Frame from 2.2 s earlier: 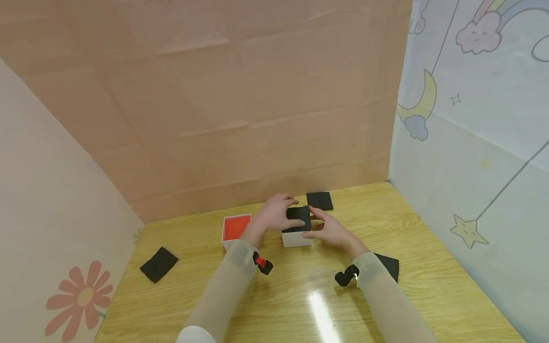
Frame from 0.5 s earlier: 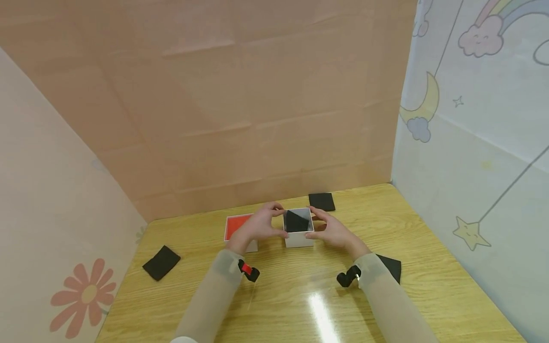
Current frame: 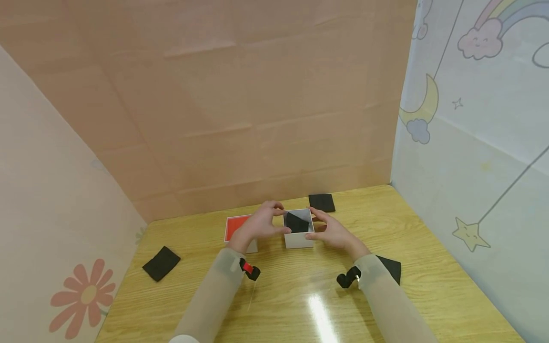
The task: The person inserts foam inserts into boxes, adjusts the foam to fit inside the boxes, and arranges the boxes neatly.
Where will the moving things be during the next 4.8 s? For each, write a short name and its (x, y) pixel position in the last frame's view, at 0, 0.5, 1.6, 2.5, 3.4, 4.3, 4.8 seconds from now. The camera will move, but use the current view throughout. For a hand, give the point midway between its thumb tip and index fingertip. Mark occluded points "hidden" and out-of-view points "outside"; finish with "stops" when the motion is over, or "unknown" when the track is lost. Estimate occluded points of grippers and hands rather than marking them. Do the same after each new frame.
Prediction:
black foam square: (161, 264) (161, 264) (161, 264) (164, 263) (170, 249) (227, 223) (288, 218)
left hand: (292, 224) (287, 223) (188, 245) (161, 268) (171, 253) (232, 225) (294, 218)

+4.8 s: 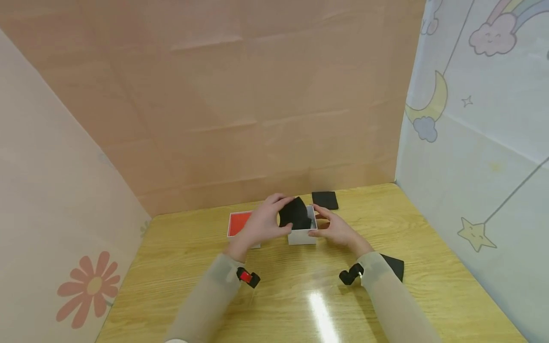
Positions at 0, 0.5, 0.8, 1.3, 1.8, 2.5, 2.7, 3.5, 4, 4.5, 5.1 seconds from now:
black foam square: (293, 212) (303, 213) (303, 216) stops
left hand: (297, 214) (309, 215) (308, 217) (307, 220) (308, 218) (313, 218) (315, 219) (301, 220) (315, 221) (314, 222) (307, 216)

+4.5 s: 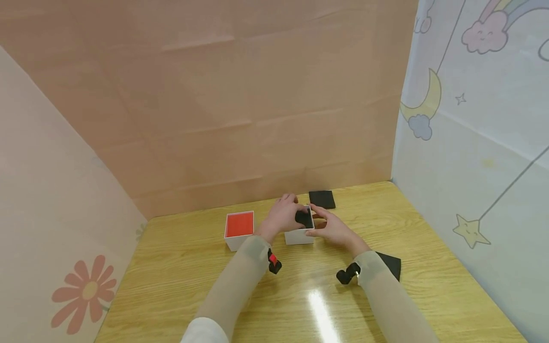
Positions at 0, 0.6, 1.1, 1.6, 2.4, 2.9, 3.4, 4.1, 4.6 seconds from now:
left hand: (310, 222) (304, 216) (296, 218) (289, 221) stops
right hand: (313, 219) (312, 219) (312, 219) (312, 219) (311, 221) (317, 217) (328, 212) (328, 204) (326, 203)

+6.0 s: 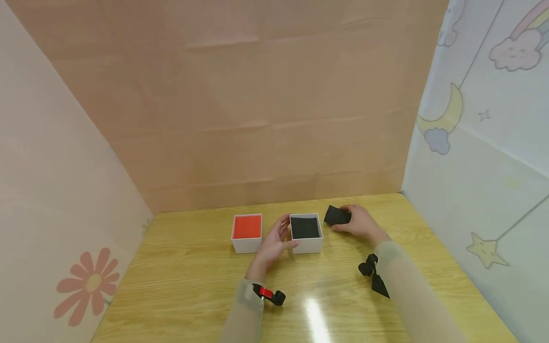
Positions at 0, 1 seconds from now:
black foam square: (337, 216) (325, 204)
right hand: (342, 219) (329, 206)

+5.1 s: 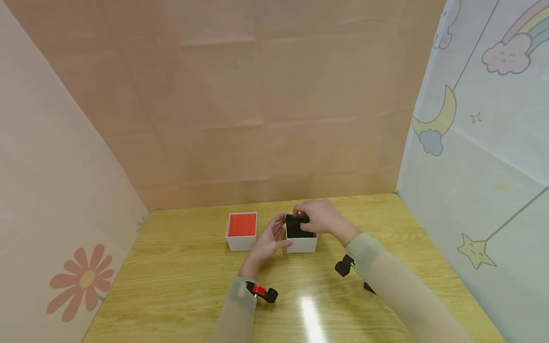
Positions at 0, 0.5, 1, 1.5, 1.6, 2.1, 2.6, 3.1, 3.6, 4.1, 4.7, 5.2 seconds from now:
black foam square: (369, 288) (369, 288) (369, 288) (369, 288) (369, 288) (369, 288) (369, 288) (369, 288) (369, 288) (371, 278) (370, 268) (368, 264)
right hand: (303, 224) (303, 226) (301, 225) (300, 224) (300, 223) (304, 220) (322, 218) (347, 232) (367, 259) (381, 280) (382, 279) (377, 272)

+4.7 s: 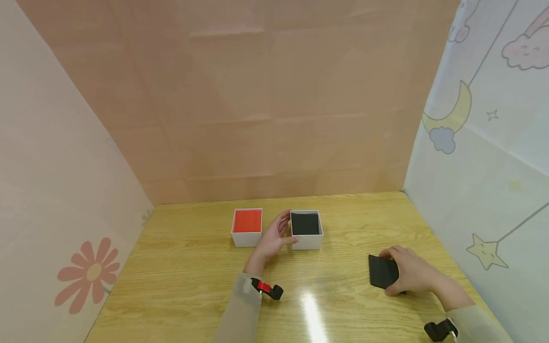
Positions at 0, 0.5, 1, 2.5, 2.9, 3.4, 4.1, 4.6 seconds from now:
black foam square: (383, 272) (381, 268) (373, 259) (340, 222) (331, 219) (324, 212) (315, 216) (310, 218)
right hand: (388, 279) (384, 272) (375, 262) (344, 225) (334, 224) (324, 216) (313, 217) (309, 218)

